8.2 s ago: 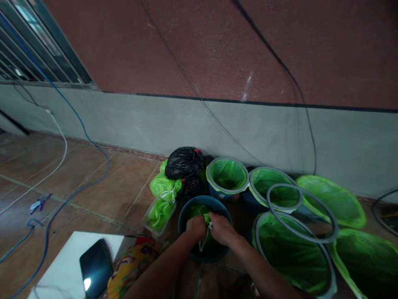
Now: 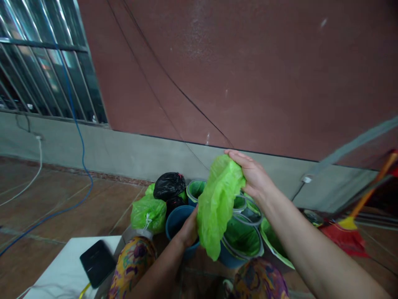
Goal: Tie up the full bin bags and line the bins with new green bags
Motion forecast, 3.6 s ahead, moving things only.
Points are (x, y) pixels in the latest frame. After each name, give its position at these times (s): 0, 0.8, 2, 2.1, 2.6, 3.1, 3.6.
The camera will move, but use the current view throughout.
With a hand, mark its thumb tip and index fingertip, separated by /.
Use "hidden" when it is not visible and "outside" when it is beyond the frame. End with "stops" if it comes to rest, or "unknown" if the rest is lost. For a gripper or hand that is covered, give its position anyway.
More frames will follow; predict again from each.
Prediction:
new green bin bag: (218, 202) (196, 204) (188, 205) (190, 204) (187, 210) (194, 222) (213, 217)
right hand: (228, 154)/(225, 154) (260, 193)/(262, 193) (242, 201)/(243, 198) (246, 201)/(247, 198) (205, 194)/(202, 187) (209, 191)/(207, 193) (241, 181)/(238, 181)

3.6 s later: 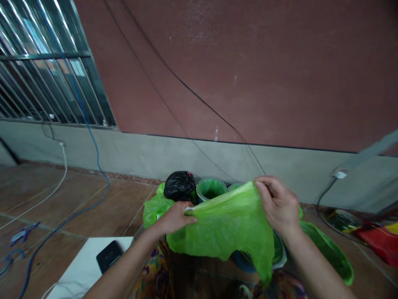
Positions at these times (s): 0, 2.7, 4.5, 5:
new green bin bag: (224, 227) (206, 250) (196, 226) (195, 232)
left hand: (196, 221)/(195, 219) (165, 232)/(172, 232) (190, 233)/(188, 234) (188, 223)/(191, 223)
right hand: (257, 185)/(254, 185) (247, 247)/(249, 254) unknown

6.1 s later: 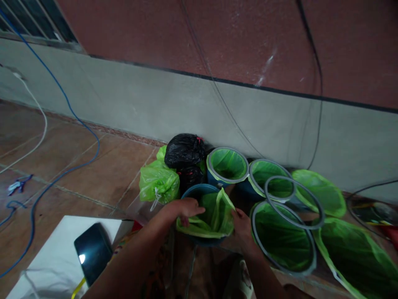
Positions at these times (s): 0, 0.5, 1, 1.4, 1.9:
right hand: (232, 209)/(231, 210) (234, 220)/(234, 217) (238, 227)/(235, 222) (230, 206)/(232, 203) (231, 198)/(226, 201)

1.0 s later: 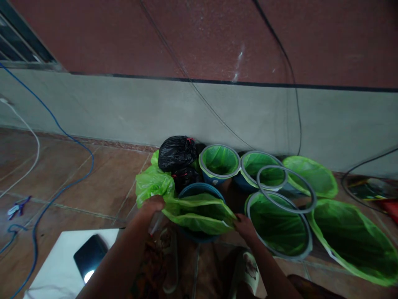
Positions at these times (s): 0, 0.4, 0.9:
left hand: (166, 204)/(165, 200) (202, 207)/(204, 197) (189, 184)/(192, 186)
right hand: (234, 221)/(232, 217) (225, 202)/(227, 198) (224, 194)/(221, 197)

